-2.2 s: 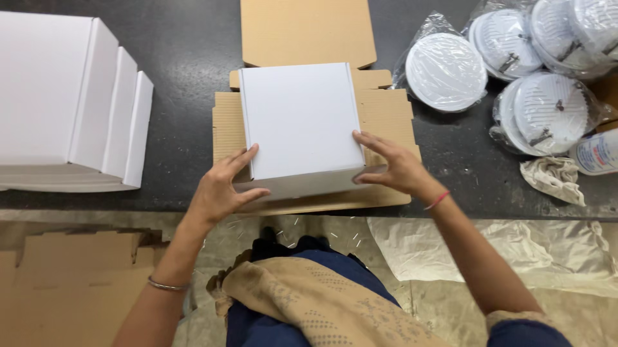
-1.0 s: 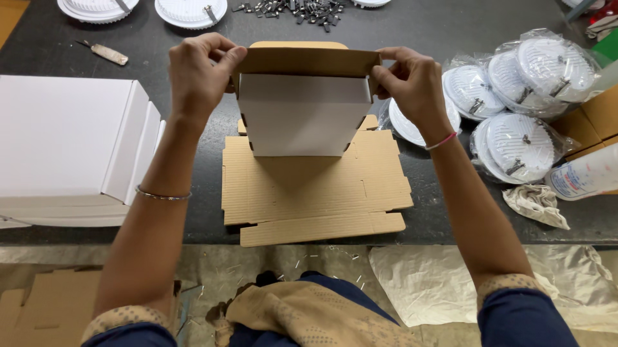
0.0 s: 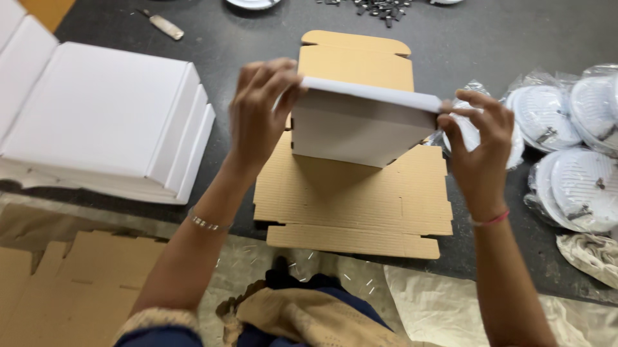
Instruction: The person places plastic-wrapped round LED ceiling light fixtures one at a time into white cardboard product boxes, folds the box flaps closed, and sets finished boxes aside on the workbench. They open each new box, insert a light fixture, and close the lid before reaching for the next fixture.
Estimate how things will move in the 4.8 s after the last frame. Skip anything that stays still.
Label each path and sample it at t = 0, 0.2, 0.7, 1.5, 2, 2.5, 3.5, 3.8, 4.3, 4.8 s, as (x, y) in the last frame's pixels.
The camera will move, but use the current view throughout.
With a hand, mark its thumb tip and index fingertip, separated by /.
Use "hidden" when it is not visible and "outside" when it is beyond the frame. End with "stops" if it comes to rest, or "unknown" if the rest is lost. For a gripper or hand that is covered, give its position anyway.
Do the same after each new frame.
white cardboard box: (359, 120) (359, 125) (340, 197) (36, 117) outside (250, 164) stops
white and brown folding cardboard box: (352, 191) (352, 191) (352, 191) (352, 191) (352, 191) (342, 180) (342, 178) (352, 183) (364, 175) (365, 183)
left hand: (305, 85)/(298, 79) (313, 115)/(297, 101) (285, 208)/(284, 199) (171, 213)/(138, 200) (177, 154)/(96, 148) (212, 201)/(199, 185) (273, 200)/(252, 189) (273, 205)/(244, 190) (262, 210)/(228, 196) (312, 218)/(306, 183)
right hand: (438, 119)/(444, 110) (431, 128)/(433, 124) (426, 176)/(399, 172) (201, 120)/(220, 76) (199, 61)/(207, 51) (337, 136)/(355, 117) (405, 201)/(433, 185) (411, 197)/(445, 178) (445, 208)/(441, 203) (412, 215)/(422, 189)

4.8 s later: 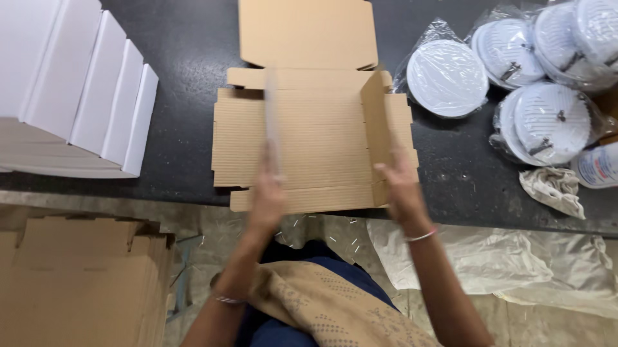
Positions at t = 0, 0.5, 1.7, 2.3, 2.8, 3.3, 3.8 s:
white and brown folding cardboard box: (323, 135) (323, 133) (313, 132) (320, 130) (314, 137) (306, 123) (304, 121)
left hand: (278, 181)/(268, 146) (286, 116)/(260, 107) (267, 45)/(284, 72) (299, 235)/(292, 206) (286, 193)/(280, 168) (221, 47)/(250, 51) (227, 50)/(264, 73)
right hand: (380, 166)/(390, 140) (381, 108)/(372, 105) (372, 52)/(356, 74) (339, 230)/(346, 215) (326, 212)/(319, 194) (334, 186)/(326, 181) (329, 185)/(326, 182)

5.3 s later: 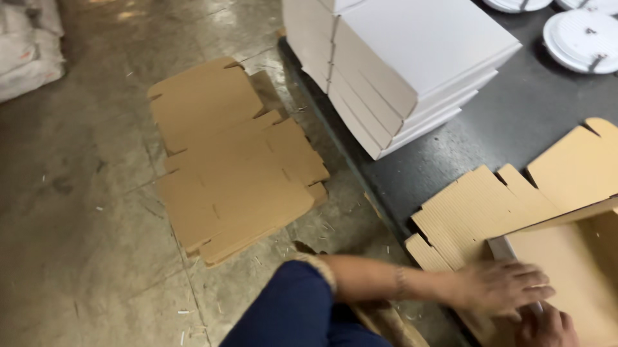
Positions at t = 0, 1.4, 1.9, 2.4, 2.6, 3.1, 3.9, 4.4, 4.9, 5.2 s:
white and brown folding cardboard box: (565, 265) (498, 272) (513, 283) (515, 279) (518, 278) (510, 267) (503, 254) (495, 252) (501, 267) (523, 280)
small white cardboard strip: hidden (471, 214) (461, 184) (451, 153) (447, 141) (429, 139) stops
left hand: (526, 322)/(548, 296) (450, 207)/(474, 200) (497, 223)/(505, 226) (419, 115)/(420, 88) (477, 262)/(485, 251) (451, 305)/(462, 308) (472, 289)/(477, 269) (456, 302)/(457, 293) outside/(507, 327) (466, 292)/(487, 281)
right hand: (515, 304)/(533, 299) outside outside outside outside outside (526, 342)/(537, 300) (464, 311)/(486, 310) (506, 331)/(519, 323) (445, 306)/(477, 284)

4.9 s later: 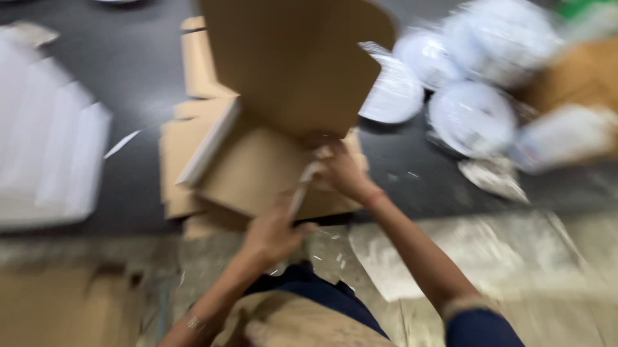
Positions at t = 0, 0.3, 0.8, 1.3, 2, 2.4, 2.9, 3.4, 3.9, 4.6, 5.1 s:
white and brown folding cardboard box: (266, 159) (265, 157) (207, 111) (254, 151) (255, 151) (237, 147) (279, 150) (273, 152) (271, 161) (270, 126) (269, 79)
plastic-wrapped round LED light: (394, 92) (394, 92) (394, 92) (394, 92) (410, 66) (316, 121) (268, 156) (264, 161) hidden hidden hidden
left hand: (309, 226)/(298, 186) (248, 207)/(243, 188) (142, 249)/(133, 241) (205, 207)/(182, 190) (183, 212)/(170, 198) (187, 181)/(167, 165) (222, 178)/(209, 159) (206, 44)/(193, 27) (208, 169)/(221, 157) (206, 141)/(168, 84) (191, 12)/(188, 16)
right hand: (315, 181)/(313, 169) (270, 220)/(264, 186) (220, 178)/(224, 167) (311, 151)/(307, 147) (448, 50)/(443, 52) (372, 118)/(358, 116) (322, 140)/(319, 144) (336, 53)/(349, 40) (337, 166)/(324, 148) (338, 131)/(348, 99) (350, 32)/(347, 25)

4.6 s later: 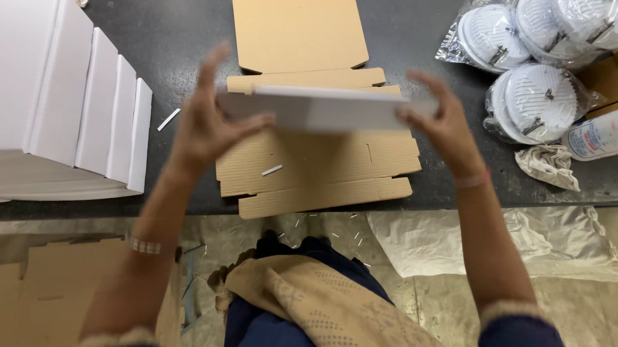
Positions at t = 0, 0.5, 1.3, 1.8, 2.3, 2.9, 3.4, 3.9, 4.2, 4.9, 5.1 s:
white and brown folding cardboard box: (326, 108) (326, 55) (328, 52) (330, 55) (329, 58) (330, 62) (330, 63) (332, 102) (317, 142) (24, 35) (6, 33)
left hand: (267, 123)/(229, 60) outside outside outside (269, 2)/outside (272, 17)/outside (269, 46)/(263, 26) (265, 108)/(258, 100) (230, 207)/(230, 206) (191, 215)/(185, 212) (182, 210)/(176, 207)
right hand: (402, 117)/(412, 80) (426, 4)/outside (409, 19)/outside (415, 31)/(420, 3) (415, 44)/(421, 10) (417, 47)/(423, 24) (405, 59)/(412, 38) (437, 87)/(397, 99) (362, 149)/(352, 142) (114, 110)/(109, 2) (90, 100)/outside

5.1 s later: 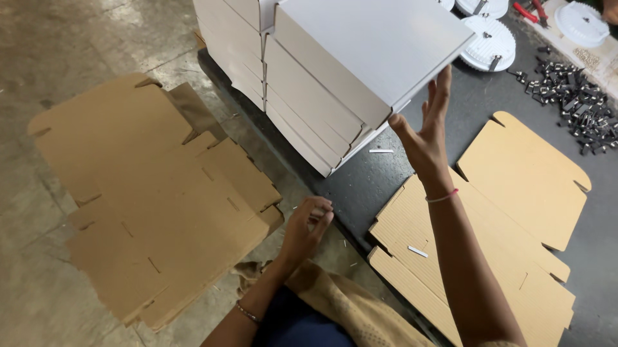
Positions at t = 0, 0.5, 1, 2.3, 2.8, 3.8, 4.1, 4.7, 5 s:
white and brown folding cardboard box: (372, 46) (424, 91) stops
white and brown cardboard box blank: (483, 251) (483, 251) (483, 251) (499, 288) (497, 269) (494, 274) (480, 268) (493, 273) (494, 275)
small white cardboard strip: (418, 252) (418, 252) (392, 331) hidden hidden hidden hidden hidden hidden
left hand: (329, 214)/(328, 207) (383, 168)/(397, 143) (321, 243)/(330, 242) (396, 254)/(380, 213) (385, 239)/(390, 224) (480, 205)/(469, 180) (460, 219)/(466, 195) (500, 179)/(487, 195) (486, 174)/(480, 186)
right hand: (390, 121)/(447, 67) (428, 163)/(431, 147) (390, 343)/(388, 336) outside outside/(541, 342) (538, 272)/(552, 268) (507, 263)/(533, 258) (591, 259)/(542, 254) (608, 293)/(569, 271)

